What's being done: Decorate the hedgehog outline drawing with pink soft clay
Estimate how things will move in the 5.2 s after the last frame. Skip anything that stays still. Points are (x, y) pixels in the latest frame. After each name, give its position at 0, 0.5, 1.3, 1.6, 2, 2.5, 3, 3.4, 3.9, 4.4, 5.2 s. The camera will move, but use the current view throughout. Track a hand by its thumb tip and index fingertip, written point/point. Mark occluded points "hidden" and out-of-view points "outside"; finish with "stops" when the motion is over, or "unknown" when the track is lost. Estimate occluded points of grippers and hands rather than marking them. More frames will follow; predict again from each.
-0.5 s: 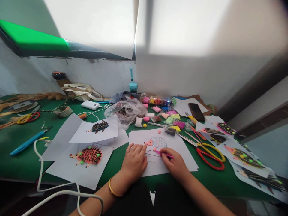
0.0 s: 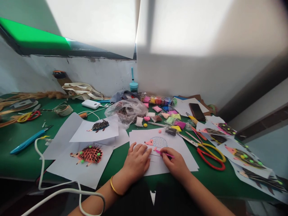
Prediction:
pink plastic clay sculpting tool: (164, 153) (164, 153) (156, 155) (155, 154) (154, 154) (158, 155) (163, 153) (163, 153) (163, 153) (164, 154) (166, 153)
left hand: (149, 158)/(153, 151) (148, 156)/(149, 147) (148, 157)/(150, 152) (148, 158)/(150, 151) (148, 158)/(150, 153) (148, 158)/(150, 152) (150, 159)/(151, 151) (151, 159)/(152, 152) (152, 162)/(151, 152) (151, 161)/(151, 153) (149, 152)/(155, 148)
right hand: (163, 153)/(160, 154) (163, 153)/(160, 153) (157, 156)/(153, 155) (157, 157)/(152, 155) (156, 158)/(151, 156) (158, 155)/(154, 154) (163, 153)/(159, 152) stops

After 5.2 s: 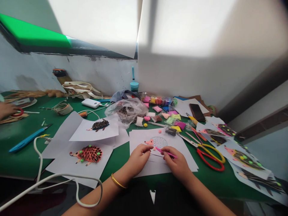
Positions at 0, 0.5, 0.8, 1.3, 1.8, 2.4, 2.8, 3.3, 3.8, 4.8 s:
left hand: (149, 152)/(155, 148) (149, 153)/(153, 148) (149, 153)/(154, 148) (150, 153)/(154, 148) (150, 153)/(154, 148) (150, 153)/(154, 148) (150, 154)/(154, 149) (151, 155)/(155, 150) (151, 156)/(158, 151) (152, 157)/(156, 150)

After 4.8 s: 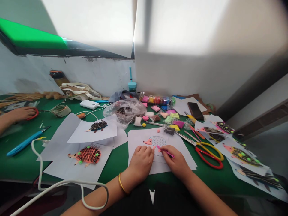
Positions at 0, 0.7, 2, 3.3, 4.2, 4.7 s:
left hand: (151, 157)/(155, 150) (149, 156)/(155, 149) (142, 150)/(148, 146) (143, 159)/(147, 153) (142, 156)/(147, 149) (143, 156)/(147, 149)

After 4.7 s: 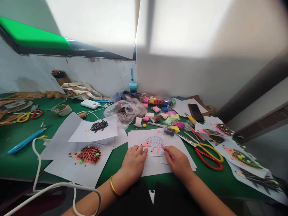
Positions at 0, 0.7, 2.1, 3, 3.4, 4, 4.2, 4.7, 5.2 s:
pink plastic clay sculpting tool: (167, 152) (168, 152) (155, 158) (151, 156) (153, 157) (151, 155) stops
left hand: (143, 156)/(147, 150) (138, 156)/(146, 146) (142, 156)/(146, 152) (142, 156)/(146, 155) stops
right hand: (167, 152)/(162, 150) (167, 152)/(162, 150) (154, 158)/(150, 157) (153, 159)/(148, 157) (154, 158)/(149, 156) stops

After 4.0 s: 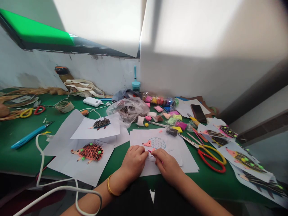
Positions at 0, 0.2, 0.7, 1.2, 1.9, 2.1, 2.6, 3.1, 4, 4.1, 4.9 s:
pink plastic clay sculpting tool: (153, 155) (153, 155) (153, 155) (153, 155) (153, 155) (153, 155) (155, 154) (158, 156) (167, 153) (167, 152) (159, 156)
right hand: (157, 157)/(151, 155) (157, 158)/(150, 156) (158, 157)/(151, 155) (157, 157)/(151, 156) (158, 158)/(151, 157) (158, 159)/(151, 157) (159, 161)/(151, 157) (159, 157)/(154, 157) (167, 152)/(162, 150) (167, 152)/(162, 150) (160, 157)/(156, 157)

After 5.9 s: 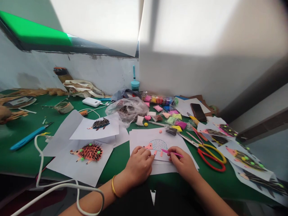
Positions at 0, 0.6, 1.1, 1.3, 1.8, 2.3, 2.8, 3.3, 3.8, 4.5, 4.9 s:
pink plastic clay sculpting tool: (172, 154) (170, 153) (169, 158) (168, 158) (167, 158) (168, 158) (169, 156) (169, 156) (167, 159) (167, 159) (169, 156)
right hand: (171, 153)/(168, 153) (169, 153)/(165, 153) (169, 157)/(167, 160) (169, 158)/(166, 160) (169, 157)/(166, 160) (169, 158)/(166, 160) (170, 156)/(167, 158) (170, 156)/(166, 158) (169, 159)/(165, 161) (169, 158)/(165, 160) (170, 156)/(167, 158)

